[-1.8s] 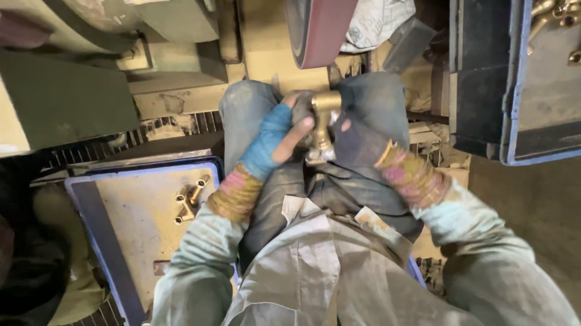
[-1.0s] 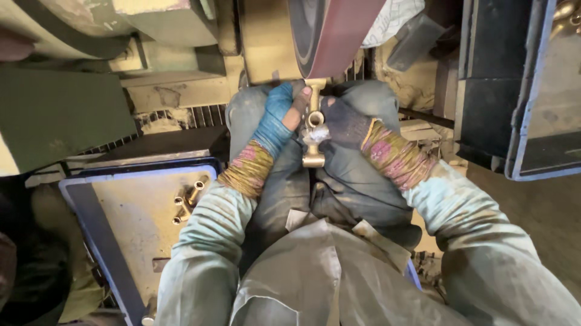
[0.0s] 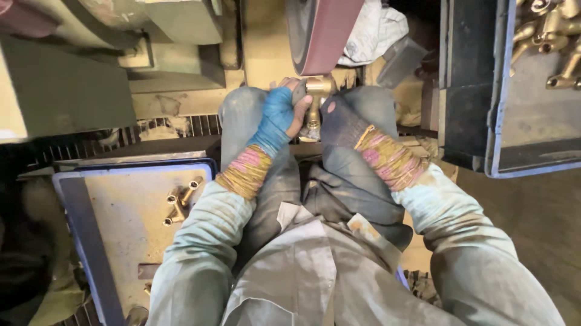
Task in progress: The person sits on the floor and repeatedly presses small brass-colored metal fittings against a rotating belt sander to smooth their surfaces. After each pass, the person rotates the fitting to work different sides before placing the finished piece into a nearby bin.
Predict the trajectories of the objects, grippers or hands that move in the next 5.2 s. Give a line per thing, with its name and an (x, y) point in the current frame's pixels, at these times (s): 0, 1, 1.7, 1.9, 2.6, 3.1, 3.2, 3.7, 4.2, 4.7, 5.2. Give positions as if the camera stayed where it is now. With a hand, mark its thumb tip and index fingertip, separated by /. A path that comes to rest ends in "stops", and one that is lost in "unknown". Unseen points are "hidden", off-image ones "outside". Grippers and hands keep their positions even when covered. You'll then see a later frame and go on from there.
brass pipe fitting: (314, 109) (320, 112) (318, 106) (319, 107) (324, 129) (318, 118) (318, 115) (321, 109) (319, 116) (321, 103) (320, 122)
left hand: (309, 95)/(309, 81) (310, 83)/(315, 84) (309, 87)/(314, 86) (311, 85)/(317, 85) (310, 115)/(307, 92) (308, 89)/(307, 92) (307, 86)/(306, 94) (308, 83)/(315, 86) (315, 95)/(316, 87) (310, 83)/(313, 85) (313, 98)/(314, 84)
right hand: (308, 127)/(308, 117) (305, 115)/(300, 102) (308, 109)/(302, 100) (311, 109)/(307, 100) (345, 107)/(344, 94) (311, 111)/(306, 106) (311, 110)/(306, 106) (312, 109)/(308, 102) (307, 122)/(305, 111) (313, 100)/(307, 98) (333, 100)/(324, 100)

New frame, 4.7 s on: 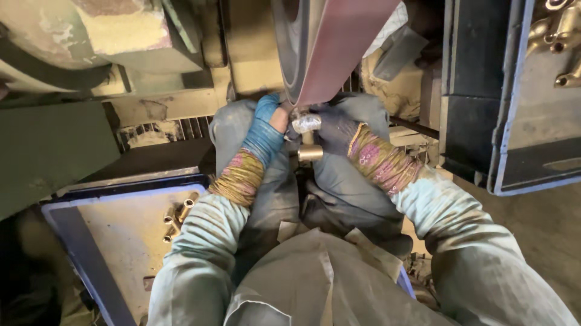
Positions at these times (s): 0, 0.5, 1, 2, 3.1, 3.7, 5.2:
brass pipe fitting: (307, 122) (306, 149) (338, 141) (334, 74) (347, 131) (335, 73) (312, 220)
left hand: (295, 99)/(298, 100) (297, 123)/(297, 107) (298, 172)/(294, 141) (308, 100)/(307, 109) (301, 136)/(308, 140) (309, 107)/(306, 115) (294, 189)/(294, 172)
right hand: (297, 124)/(291, 120) (317, 130)/(307, 128) (336, 161)/(336, 140) (318, 73)/(333, 58) (372, 132)/(353, 118) (322, 75)/(330, 56) (333, 213)/(313, 197)

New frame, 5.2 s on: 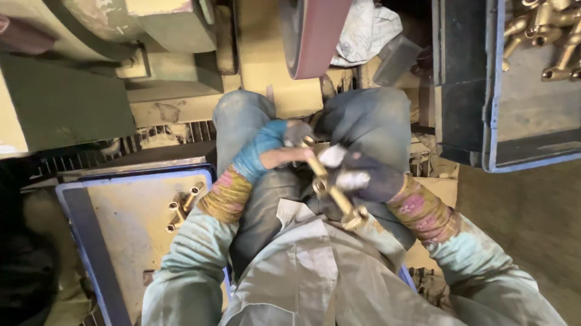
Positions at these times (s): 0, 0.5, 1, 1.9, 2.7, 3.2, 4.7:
brass pipe fitting: (325, 182) (354, 77) (348, 57) (357, 85) (350, 75) (353, 62) (244, 152)
left hand: (309, 150)/(309, 137) (324, 119)/(322, 102) (324, 85)/(319, 92) (326, 89)/(321, 94) (313, 103)/(314, 104) (324, 87)/(321, 90) (236, 147)/(237, 132)
right hand: (346, 174)/(327, 161) (354, 91)/(352, 81) (337, 60)/(342, 49) (334, 89)/(338, 80) (345, 83)/(348, 72) (335, 57)/(345, 44) (340, 163)/(355, 142)

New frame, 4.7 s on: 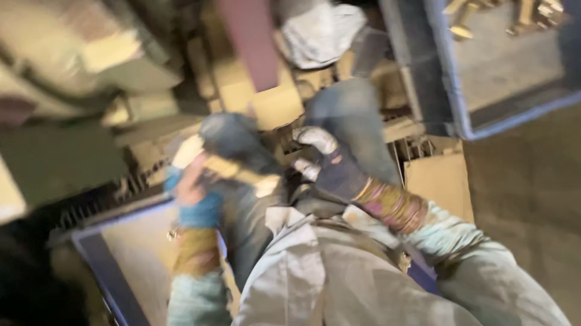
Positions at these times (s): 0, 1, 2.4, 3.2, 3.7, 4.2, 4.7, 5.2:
brass pipe fitting: (227, 168) (182, 260) stops
brass pipe fitting: hidden (443, 10) (298, 184) (282, 124) (280, 123) (278, 109) (278, 123) (277, 125)
left hand: (205, 168)/(203, 154) (191, 186)/(193, 178) (285, 163)/(276, 142) (269, 113)/(267, 101) (267, 99)/(268, 97) (266, 93)/(272, 90) (266, 98)/(269, 93) (261, 104)/(261, 97)
right hand: (298, 157)/(304, 133) (420, 39)/(415, 34) (294, 200)/(277, 165) (285, 118)/(288, 88) (272, 128)/(268, 106) (279, 120)/(275, 103) (276, 131)/(272, 115) (270, 132)/(267, 122)

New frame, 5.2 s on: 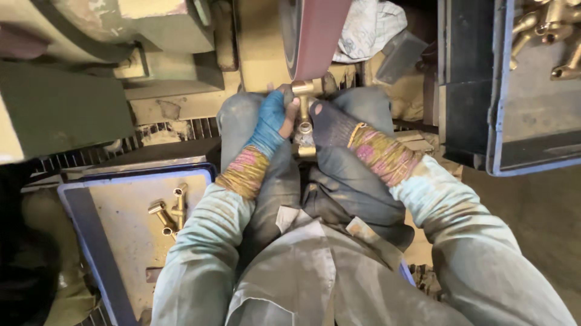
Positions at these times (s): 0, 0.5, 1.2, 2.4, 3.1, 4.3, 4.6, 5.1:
brass pipe fitting: (306, 124) (309, 108) (318, 146) (309, 102) (307, 125) (310, 119) (312, 130) (309, 158)
left hand: (296, 98)/(298, 91) (301, 97)/(307, 96) (319, 144)/(300, 121) (304, 93)/(309, 89) (302, 101)/(301, 90) (301, 101)/(302, 92) (300, 104)/(301, 104) (300, 133)/(298, 118)
right hand: (298, 129)/(296, 117) (305, 118)/(299, 109) (308, 166)/(307, 151) (298, 101)/(294, 100) (298, 141)/(297, 122) (301, 136)/(301, 124) (305, 135)/(304, 125) (303, 174)/(293, 149)

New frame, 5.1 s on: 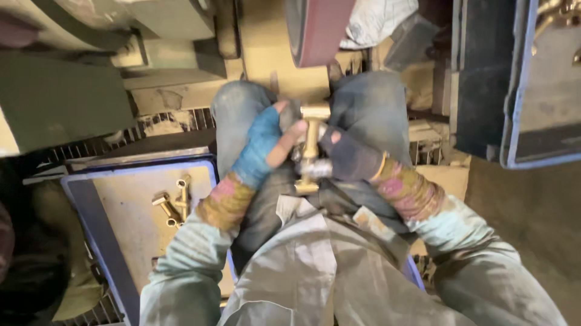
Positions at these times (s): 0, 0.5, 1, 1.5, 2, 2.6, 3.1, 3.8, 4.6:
brass pipe fitting: (310, 150) (297, 175) (307, 173) (307, 116) (309, 120) (306, 111) (306, 113) (308, 92) (306, 112)
left hand: (300, 124)/(299, 109) (246, 183)/(251, 162) (309, 169)/(304, 147) (299, 94)/(300, 81) (303, 92)/(303, 82) (302, 95)/(300, 83) (300, 84)/(305, 81) (298, 77)/(307, 76) (298, 92)/(296, 80)
right hand: (303, 167)/(293, 141) (289, 194)/(289, 170) (305, 197)/(309, 154) (301, 133)/(298, 104) (303, 135)/(301, 109) (297, 126)/(298, 99) (302, 122)/(302, 97) (308, 107)/(309, 82) (297, 127)/(294, 104)

